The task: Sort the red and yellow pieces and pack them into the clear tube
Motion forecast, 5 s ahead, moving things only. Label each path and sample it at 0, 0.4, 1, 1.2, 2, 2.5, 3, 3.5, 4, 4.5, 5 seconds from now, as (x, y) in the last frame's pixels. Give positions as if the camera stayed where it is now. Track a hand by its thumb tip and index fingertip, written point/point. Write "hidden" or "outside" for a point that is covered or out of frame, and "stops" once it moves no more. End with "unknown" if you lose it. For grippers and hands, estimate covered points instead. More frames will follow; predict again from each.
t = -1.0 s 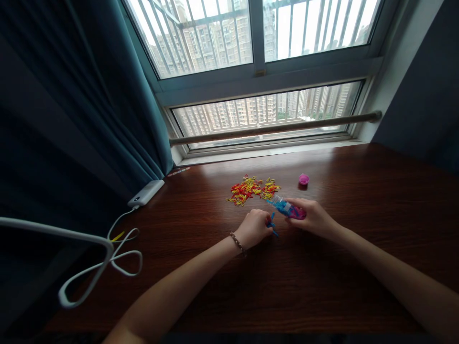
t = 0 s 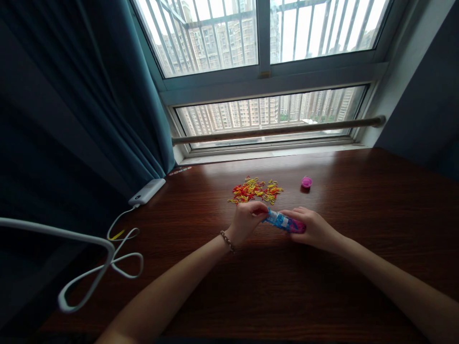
clear plastic tube: (285, 223) (285, 223) (286, 221) (286, 221) (290, 211) (293, 206) (289, 213) (288, 216) (270, 196) (262, 192) (269, 198)
small bunch of blue rubber bands: hidden hidden hidden hidden (283, 227) (284, 228) (270, 205) (271, 206) hidden hidden hidden
left hand: (270, 215)/(269, 214) (271, 216)/(269, 213) (269, 215)/(271, 216) (268, 214)/(266, 215) (278, 222)/(273, 222) (281, 229)/(281, 230) (267, 207)/(266, 203) (266, 206)/(270, 204) (271, 219)/(266, 196) (261, 209)/(257, 192) (262, 211)/(259, 195)
right hand: (292, 234)/(280, 214) (291, 236)/(278, 217) (291, 233)/(280, 215) (291, 233)/(280, 216) (289, 224)/(283, 205) (291, 218)/(289, 198) (290, 224)/(285, 206) (287, 229)/(282, 208) (269, 202)/(275, 187) (285, 192)/(286, 171) (281, 204)/(277, 178)

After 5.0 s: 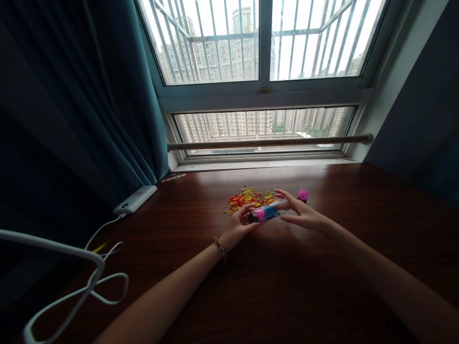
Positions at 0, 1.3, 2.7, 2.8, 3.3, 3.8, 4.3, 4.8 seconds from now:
clear plastic tube: (268, 211) (270, 212) (294, 196) (296, 194) stops
left hand: (261, 225)/(258, 207) (259, 221)/(257, 210) (257, 216)/(264, 214) (257, 216)/(263, 214) (250, 210)/(251, 213) (229, 203)/(230, 203) (229, 213)/(228, 210) (230, 211)/(230, 211)
right hand: (281, 217)/(276, 190) (282, 220)/(276, 190) (291, 200)/(297, 193) (292, 199)/(299, 193) (297, 197)/(312, 185) (272, 220)/(267, 217) stops

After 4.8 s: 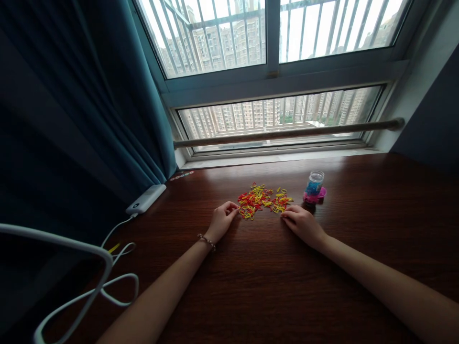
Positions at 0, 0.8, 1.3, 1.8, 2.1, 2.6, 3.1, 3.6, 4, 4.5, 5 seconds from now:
yellow rubber band: hidden (281, 219) (267, 252) stops
yellow rubber band: hidden hidden hidden (245, 213) (265, 241) (263, 246) (261, 242) stops
yellow rubber band: hidden hidden hidden hidden hidden hidden hidden (252, 212) (256, 221) hidden hidden
yellow rubber band: hidden hidden hidden hidden hidden hidden hidden hidden hidden (270, 223) (268, 236)
left hand: (239, 210)/(239, 211) (239, 212)/(238, 207) (239, 213)/(241, 214) (244, 216)/(246, 218) (265, 242)/(267, 243) (263, 241)/(270, 239) (249, 218)/(251, 219) (251, 220)/(257, 218) (255, 224)/(254, 224) (250, 217)/(252, 213) (246, 215)/(248, 211)
right hand: (285, 218)/(280, 219) (283, 219)/(280, 222) (271, 251)/(264, 249) (283, 219)/(275, 212) (281, 221)/(273, 213) (285, 216)/(275, 209) (288, 209)/(283, 208) (280, 228)/(269, 229) (291, 215)/(284, 216) (281, 228)/(270, 225) (288, 212)/(279, 209)

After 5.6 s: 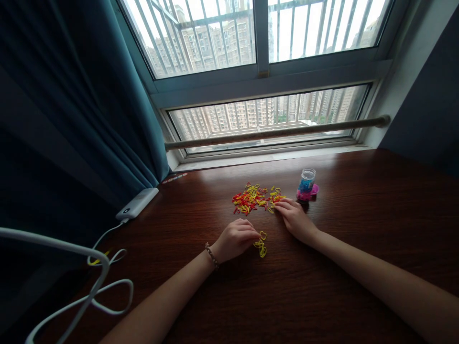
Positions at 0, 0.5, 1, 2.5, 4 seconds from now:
yellow rubber band: (273, 207) (265, 225) (262, 234) hidden hidden
left hand: (258, 240)/(262, 240) (234, 211)/(238, 208) (236, 215)/(245, 211) (236, 216)/(245, 215) (244, 219)/(248, 212)
right hand: (282, 213)/(271, 208) (274, 231)/(264, 230) (274, 221)/(268, 220) (274, 221)/(268, 220) (270, 251)/(258, 251)

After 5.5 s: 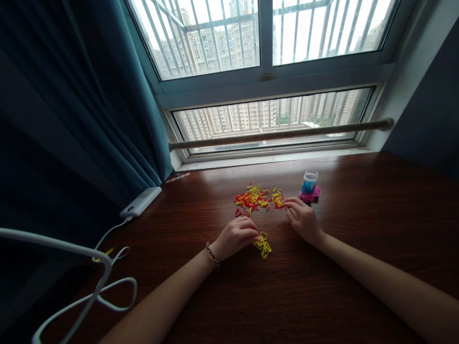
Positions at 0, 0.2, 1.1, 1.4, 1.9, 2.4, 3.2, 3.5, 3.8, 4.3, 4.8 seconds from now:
yellow rubber band: hidden hidden (250, 211) (249, 216) (262, 237) hidden hidden hidden hidden hidden hidden
left hand: (259, 241)/(259, 240) (256, 231)/(258, 228) (251, 223)/(254, 215) (245, 219)/(248, 219) (259, 241)/(263, 241) (249, 224)/(253, 218) (245, 219)/(249, 209) (248, 222)/(247, 211) (245, 218)/(245, 208) (253, 231)/(258, 229) (236, 211)/(239, 206)
right hand: (287, 208)/(280, 207) (285, 214)/(278, 213) (276, 233)/(266, 230) (275, 210)/(267, 208) (267, 210)/(260, 207) (268, 207)/(261, 203) (266, 211)/(263, 220) (264, 213)/(259, 208) (265, 211)/(260, 206) (262, 217)/(257, 208) (268, 207)/(261, 205)

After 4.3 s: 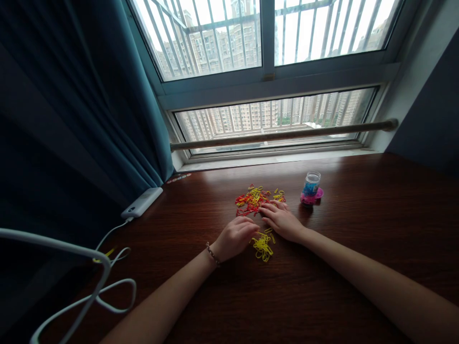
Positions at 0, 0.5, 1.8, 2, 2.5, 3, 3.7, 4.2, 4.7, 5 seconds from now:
left hand: (254, 234)/(260, 231) (237, 212)/(240, 208) (241, 215)/(244, 206) (240, 215)/(245, 205) (250, 231)/(254, 230) (242, 214)/(245, 207) (245, 216)/(248, 206) (245, 216)/(246, 206) (246, 221)/(249, 222) (260, 247)/(268, 246)
right hand: (263, 219)/(258, 209) (269, 208)/(263, 206) (266, 226)/(267, 236) (268, 220)/(268, 231) (283, 199)/(278, 194) (278, 203)/(273, 200) (281, 200)/(272, 196) (265, 243)/(255, 243) (281, 205)/(271, 199) (286, 205)/(277, 205)

